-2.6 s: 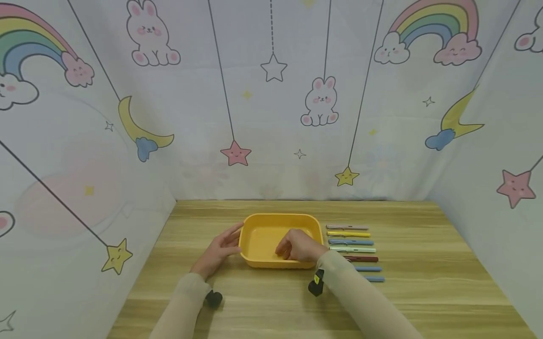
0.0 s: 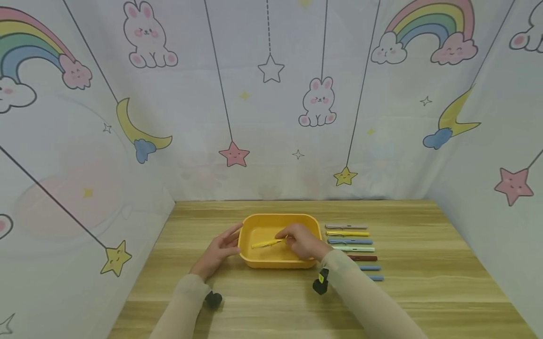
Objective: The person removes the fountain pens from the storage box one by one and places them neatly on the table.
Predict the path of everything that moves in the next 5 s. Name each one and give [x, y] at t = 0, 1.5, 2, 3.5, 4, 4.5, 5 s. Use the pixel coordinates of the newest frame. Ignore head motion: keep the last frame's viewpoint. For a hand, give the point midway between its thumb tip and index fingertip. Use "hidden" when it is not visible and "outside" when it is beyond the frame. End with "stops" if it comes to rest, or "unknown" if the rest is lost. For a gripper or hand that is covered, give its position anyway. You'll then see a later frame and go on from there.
yellow fountain pen: [272, 242] [302, 230] [323, 235] [355, 287] stops
right hand: [277, 237] [309, 229] [331, 236] [363, 283] stops

